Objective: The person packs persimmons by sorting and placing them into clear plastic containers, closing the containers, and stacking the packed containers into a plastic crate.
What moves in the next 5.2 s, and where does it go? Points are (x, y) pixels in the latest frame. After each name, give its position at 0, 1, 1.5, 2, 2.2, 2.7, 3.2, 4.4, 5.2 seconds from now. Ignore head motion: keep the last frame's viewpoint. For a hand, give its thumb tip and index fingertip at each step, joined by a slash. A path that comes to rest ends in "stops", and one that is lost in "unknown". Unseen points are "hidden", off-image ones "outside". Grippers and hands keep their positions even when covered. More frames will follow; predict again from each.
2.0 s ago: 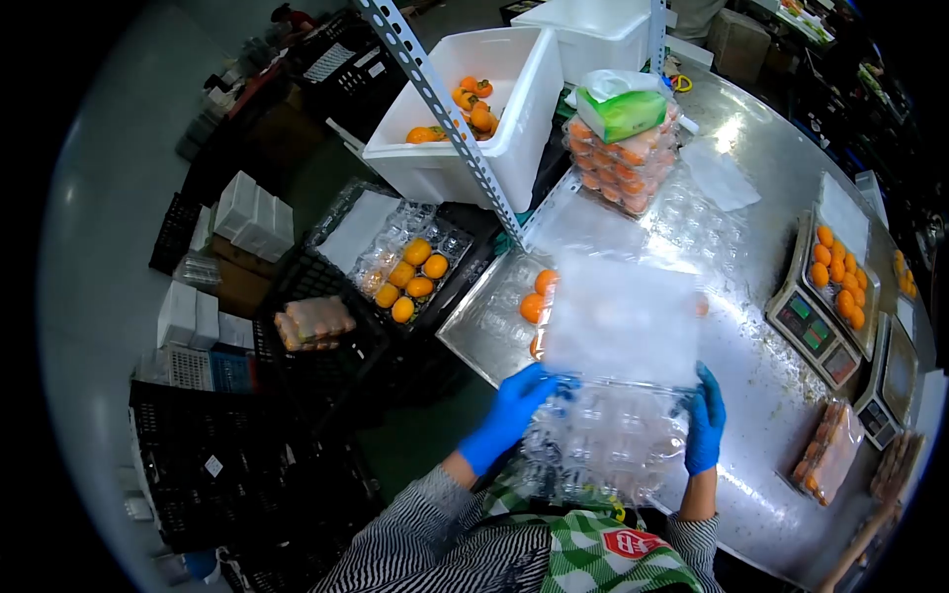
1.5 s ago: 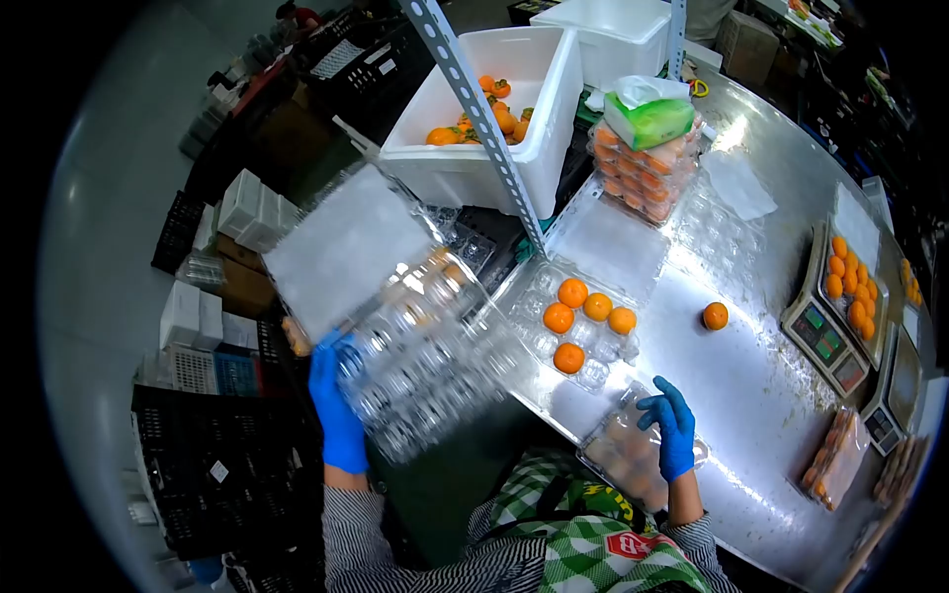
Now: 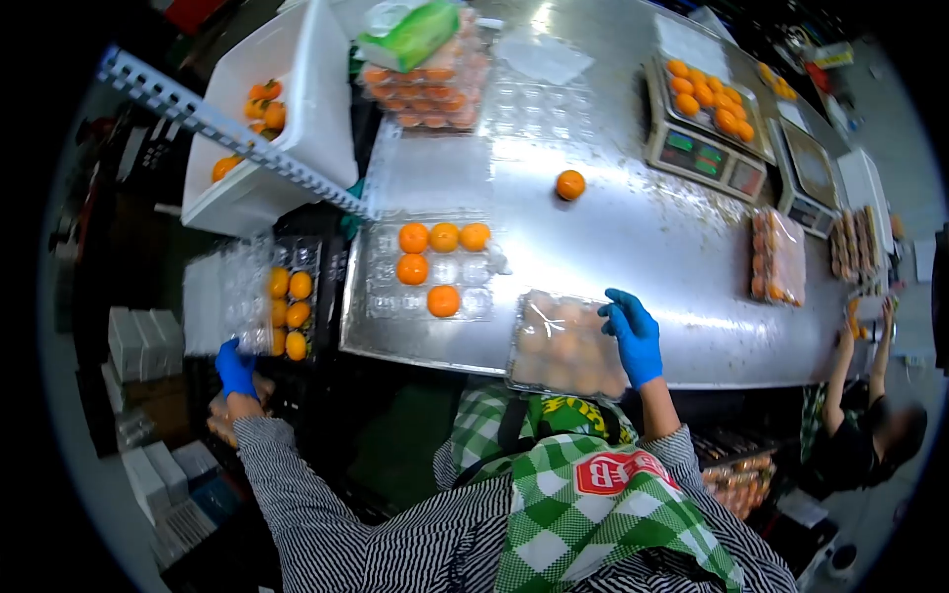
clear container of yellow-orange persimmons: (568, 345) (584, 338) (576, 331) (578, 329) (576, 330) (571, 337) (572, 336) (578, 331) (661, 286)
left hand: (232, 337)/(237, 335) (588, 384)/(571, 313) (614, 381)/(614, 317) (623, 372)/(615, 310) (623, 373)/(615, 314) (647, 347)/(634, 285) (638, 308)/(619, 288) (669, 306)/(648, 313) (701, 339)/(687, 344)
right hand: (612, 311)/(608, 295) (640, 336)/(634, 329) (641, 328)/(633, 324) (640, 321)/(632, 323) (638, 321)/(632, 322) (637, 334)/(632, 335) (638, 337)/(632, 339) (649, 302)/(642, 304) (707, 317)/(701, 319)

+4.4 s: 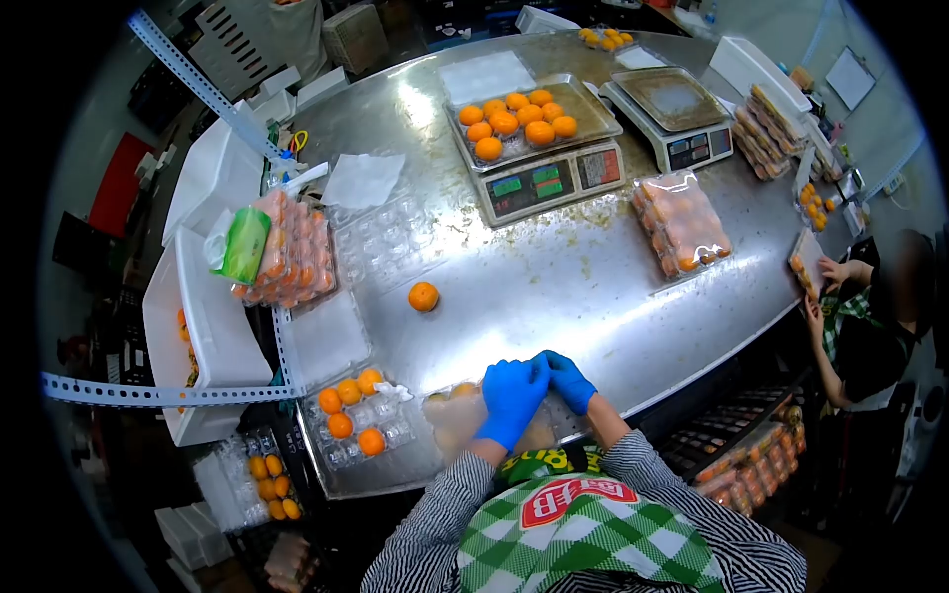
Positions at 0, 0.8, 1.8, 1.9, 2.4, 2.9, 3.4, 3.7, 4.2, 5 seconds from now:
clear container of yellow-orange persimmons: (486, 418) (545, 339) (574, 342) stops
single persimmon: hidden (600, 396) (600, 396) (600, 396) (600, 395) (598, 395) (570, 394) (559, 390) (547, 389) (617, 395)
left hand: (545, 365)/(531, 378) (549, 406)/(529, 421) (501, 404)/(495, 397) (509, 408)/(506, 399) (559, 392)/(551, 370) (573, 408)/(568, 382) (583, 414)/(566, 376) (568, 414)/(551, 376) (529, 394)/(529, 380) (510, 414)/(512, 410)
right hand: (535, 364)/(530, 368) (622, 331)/(617, 337) (599, 424)/(594, 431) (606, 417)/(602, 422) (595, 413)/(615, 394) (620, 385)/(599, 403) (592, 393)/(576, 377) (582, 387)/(562, 373) (560, 391)/(549, 373) (622, 400)/(624, 383)

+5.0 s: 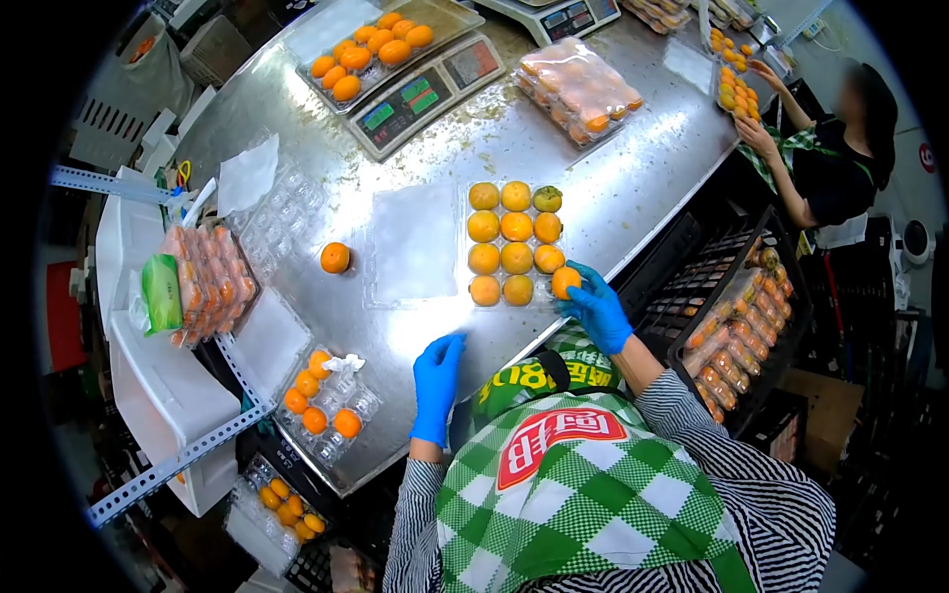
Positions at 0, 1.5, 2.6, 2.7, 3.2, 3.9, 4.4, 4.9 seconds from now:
single persimmon: (565, 283) (547, 292) hidden hidden hidden hidden hidden hidden
left hand: (457, 342)/(460, 336) (367, 273)/(363, 272) (479, 312)/(470, 312) (476, 315)/(484, 322) (459, 314)/(464, 312) (451, 312)/(461, 311) (461, 312)/(464, 312) (470, 318)/(470, 316)
right hand: (570, 287)/(567, 267) (554, 291)/(566, 269) (552, 196)/(543, 197) (554, 204)/(545, 204) (571, 246)/(560, 221) (562, 234)/(553, 219) (566, 201)/(560, 199) (545, 214)/(542, 218)

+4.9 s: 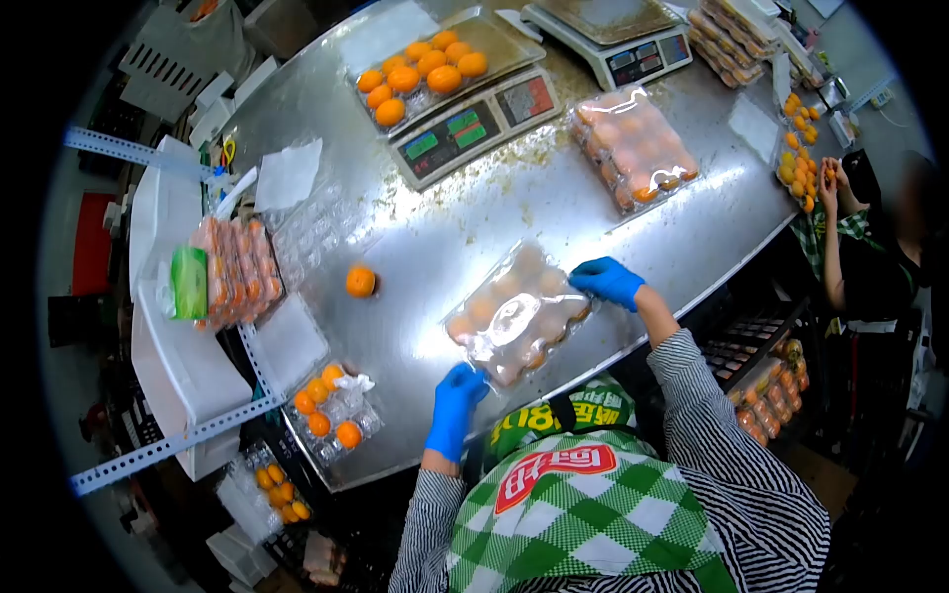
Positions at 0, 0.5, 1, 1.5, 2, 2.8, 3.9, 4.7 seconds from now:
clear container of yellow-orange persimmons: (517, 314) (513, 320) (506, 316) (503, 314) (501, 307) (516, 338) outside (311, 548)
left hand: (479, 372)/(480, 368) (468, 366)/(465, 364) (477, 392)/(486, 383) (501, 378)/(505, 372) (462, 380)/(466, 373) (466, 372)/(461, 369) outside (311, 566)/(308, 570)
right hand: (573, 282)/(570, 283) (569, 298)/(571, 299) (574, 340)/(570, 330) (553, 339)/(552, 345) (586, 325)/(582, 317) (583, 324)/(574, 312) (339, 587)/(313, 576) (325, 524)/(330, 510)

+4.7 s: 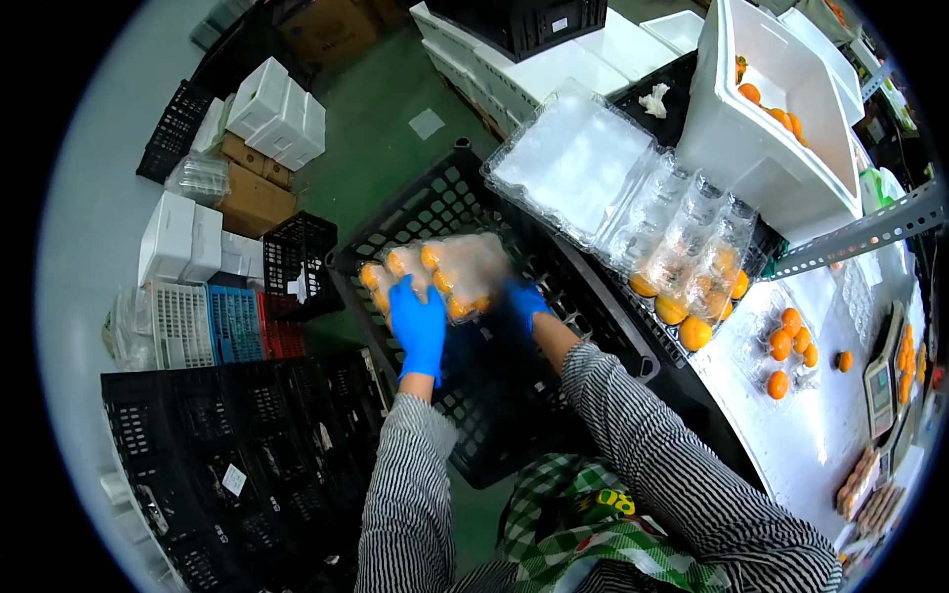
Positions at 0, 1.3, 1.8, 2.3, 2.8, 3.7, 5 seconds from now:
clear container of yellow-orange persimmons: (463, 274) (441, 265) (436, 255) (439, 253) (456, 252) (684, 405) (684, 405)
left hand: (434, 288)/(410, 276) (411, 297)/(396, 288) (419, 301)/(403, 303) (405, 289)/(394, 285) (405, 288)/(378, 281) (782, 443)/(787, 436) (767, 475)/(783, 444)
right hand: (499, 283)/(514, 281) (461, 266)/(471, 259) (428, 291)/(443, 242) (434, 291)/(432, 250) (424, 297)/(443, 249) (769, 448)/(767, 437) (802, 485)/(812, 478)

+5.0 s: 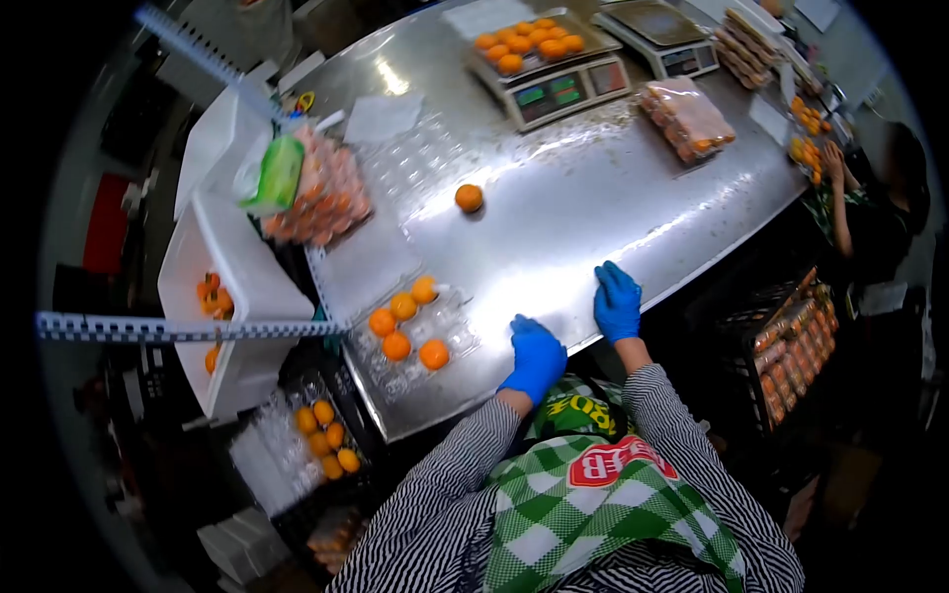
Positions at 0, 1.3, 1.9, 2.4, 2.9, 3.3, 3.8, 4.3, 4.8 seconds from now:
clear container of red-orange persimmons: hidden (777, 363) (777, 363) (781, 359) (791, 359) (829, 292) (599, 241) (602, 251) (592, 268)
left hand: (560, 349)/(531, 321) (586, 320)/(567, 324) (584, 325)/(560, 326) (589, 319)/(568, 319) (575, 311)/(559, 314) (590, 301)/(565, 305) (595, 273)/(551, 240) (599, 212)/(578, 206) (607, 217)/(588, 219)
right hand: (604, 287)/(600, 269) (612, 312)/(615, 283) (788, 335)/(794, 325) (777, 359)/(788, 365) (809, 361)/(825, 355) (854, 299)/(869, 275) (650, 247)/(649, 229) (651, 244)/(642, 232) (624, 211)/(617, 217)

